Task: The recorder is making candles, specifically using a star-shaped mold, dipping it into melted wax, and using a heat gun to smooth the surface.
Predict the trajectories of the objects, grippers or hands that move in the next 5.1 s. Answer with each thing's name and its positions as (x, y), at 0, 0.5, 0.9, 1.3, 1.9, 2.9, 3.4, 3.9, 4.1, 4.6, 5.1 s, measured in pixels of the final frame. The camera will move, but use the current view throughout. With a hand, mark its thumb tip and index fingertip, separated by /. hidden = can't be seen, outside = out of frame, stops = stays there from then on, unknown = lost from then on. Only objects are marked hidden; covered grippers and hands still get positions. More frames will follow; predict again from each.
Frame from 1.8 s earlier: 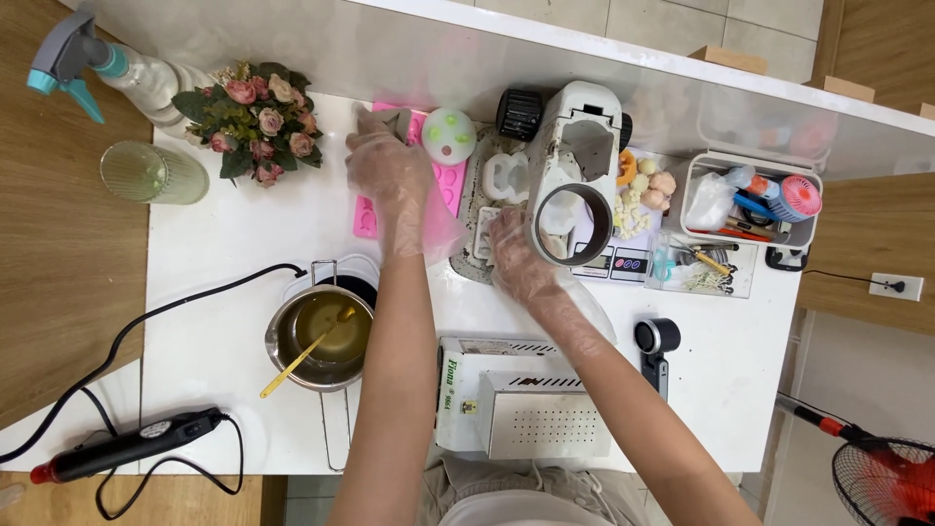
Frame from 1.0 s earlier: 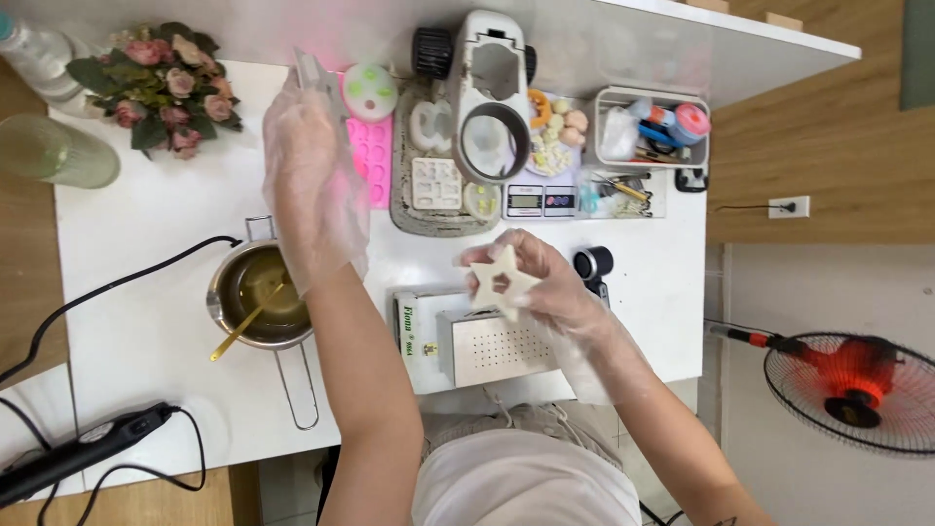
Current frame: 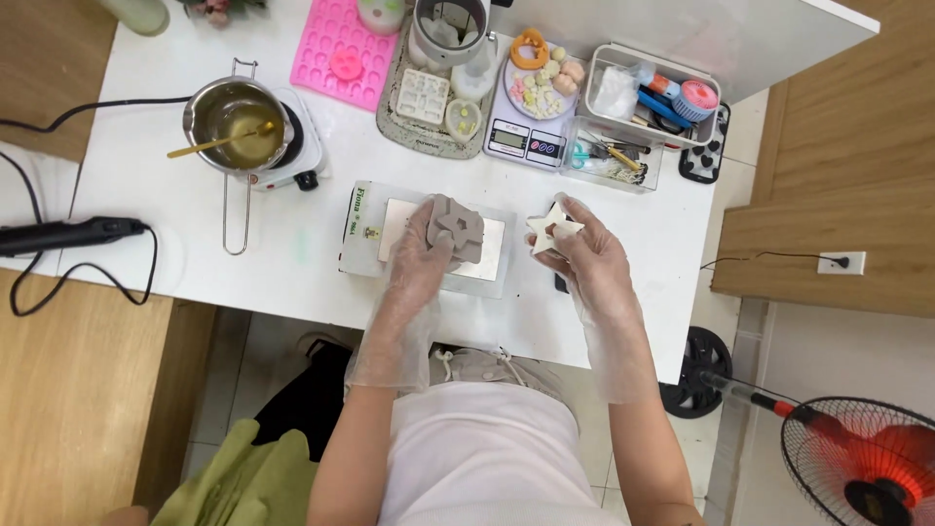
white star-shaped mold: (554, 229) (456, 228) (455, 228) (457, 225) (458, 228) (470, 225) (470, 224) (469, 221) (471, 221) (468, 225) (461, 227)
left hand: (447, 239)/(438, 202) (470, 262)/(423, 211) (465, 259)/(442, 204) (463, 255)/(438, 207) (451, 270)/(425, 218) (452, 265)/(453, 275) (452, 240)/(454, 267) (451, 244)/(457, 265) (445, 266)/(453, 276) (393, 261)/(396, 259) (397, 281)/(396, 259)
right hand: (559, 237)/(565, 202) (471, 255)/(464, 194) (470, 259)/(460, 207) (474, 255)/(467, 202) (476, 259)/(473, 210) (479, 250)/(485, 209) (481, 250)/(485, 208) (481, 247)/(484, 206) (480, 248)/(485, 205) (479, 254)/(483, 210) (478, 255)/(478, 211)

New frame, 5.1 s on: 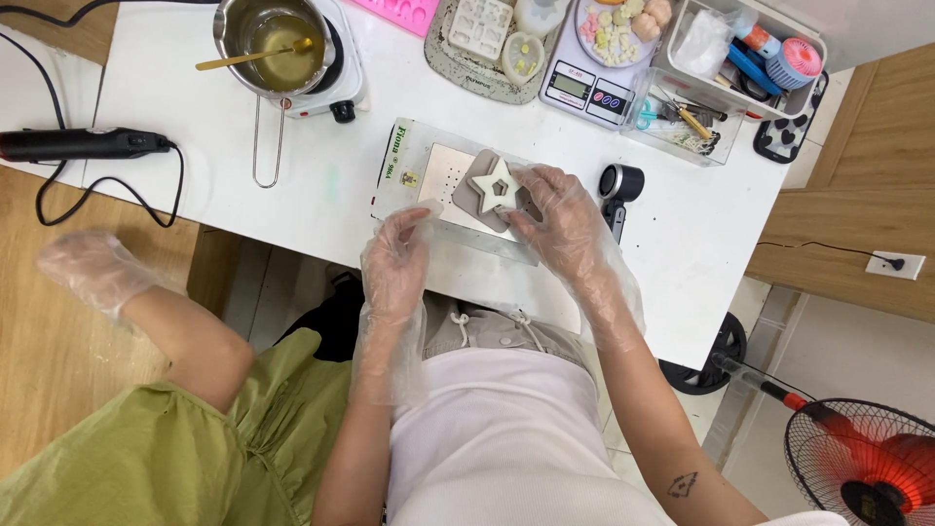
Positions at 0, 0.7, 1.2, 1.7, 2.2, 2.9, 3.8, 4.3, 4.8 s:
left hand: (423, 236)/(425, 213) (424, 227)/(423, 213) (431, 225)/(427, 210) (484, 228)/(468, 172) (485, 227)/(472, 177) (489, 226)/(476, 173) (493, 220)/(476, 175) stops
right hand: (511, 219)/(518, 172) (507, 222)/(513, 175) (504, 226)/(515, 179) (494, 222)/(499, 192) (502, 219)/(498, 196) (511, 213)/(506, 199) (522, 233)/(518, 181) (506, 231)/(508, 194) (526, 213)/(510, 200)

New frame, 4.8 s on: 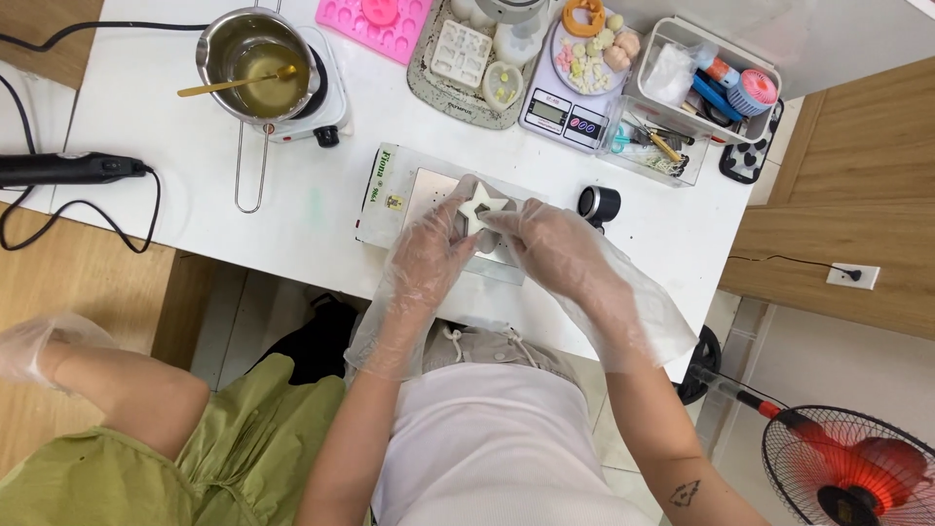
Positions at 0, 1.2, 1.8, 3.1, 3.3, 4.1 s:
gray silicone mold: (479, 212) (479, 233) stops
left hand: (476, 240)/(459, 197) (459, 247)/(444, 181) (694, 402)/(663, 386) (497, 103)/(509, 4) (444, 102)/outside (243, 143)/(265, 151)
right hand: (509, 234)/(493, 221) (521, 245)/(541, 201) (776, 260)/(798, 246) (568, 334)/(572, 329) (562, 319)/(558, 322) (414, 123)/(417, 120)

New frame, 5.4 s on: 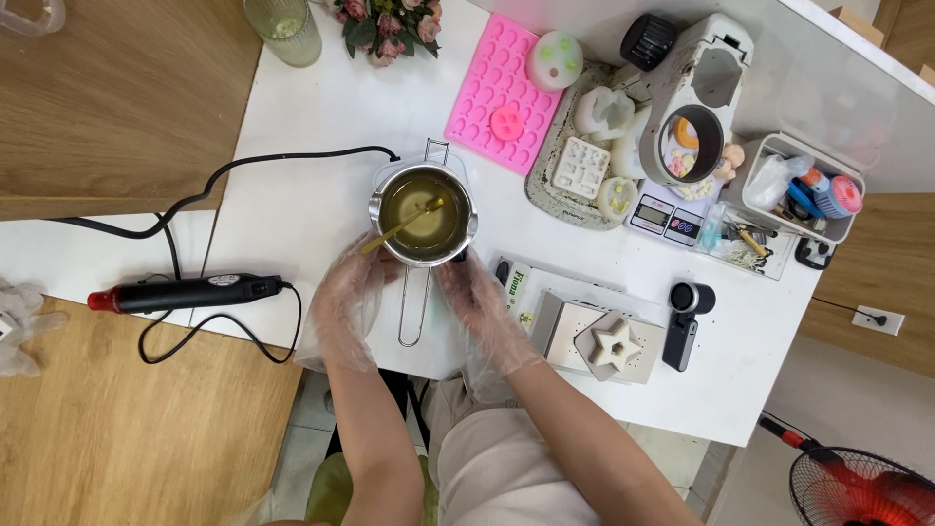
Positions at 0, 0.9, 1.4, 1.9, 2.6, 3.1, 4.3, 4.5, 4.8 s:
white electric hot plate: (425, 219) (425, 222) (428, 220) (425, 210) (422, 211) (414, 193) (368, 110) (358, 105) (358, 105)
steel wax melting pot with spoon: (424, 213) (424, 213) (424, 213) (423, 214) (420, 212) (411, 192) (357, 93) (349, 84) (349, 84)
left hand: (384, 229)/(401, 231) (378, 235)/(402, 233) (390, 239)/(405, 236) (391, 243)/(405, 220) (392, 245)/(388, 224) (383, 230)/(388, 210) (335, 147)/(354, 141) (304, 173)/(342, 180) (334, 185)/(355, 180)
right hand: (470, 250)/(455, 251) (449, 257)/(458, 253) (460, 260)/(480, 255) (485, 242)/(485, 215) (478, 232)/(469, 226) (472, 222)/(463, 217) (438, 144)/(436, 139) (450, 143)/(453, 130) (465, 163)/(480, 136)

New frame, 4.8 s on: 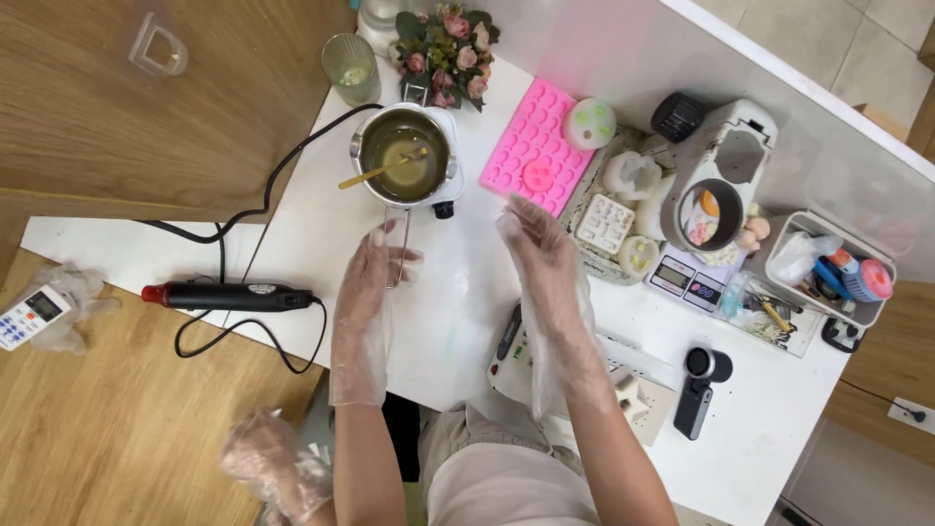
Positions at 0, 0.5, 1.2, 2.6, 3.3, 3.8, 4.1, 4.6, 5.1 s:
black heat gun with red nozzle: (228, 297) (228, 297) (228, 297) (194, 284) (220, 296) (369, 317) (407, 344) (430, 426) (508, 289)
left hand: (380, 229)/(398, 225) (382, 202)/(402, 210) outside (251, 265)/(225, 296) (264, 292)/(239, 303) (370, 331)/(339, 316) (426, 340)/(392, 343) (457, 401)/(415, 398) (497, 298)/(482, 266)
right hand: (503, 226)/(518, 202) (588, 371)/(590, 317) (788, 443)/(772, 416) (768, 420)/(758, 393) (693, 393)/(689, 364) (714, 410)/(707, 383) (734, 424)/(725, 397) (749, 439)/(735, 412) (749, 444)/(734, 416)

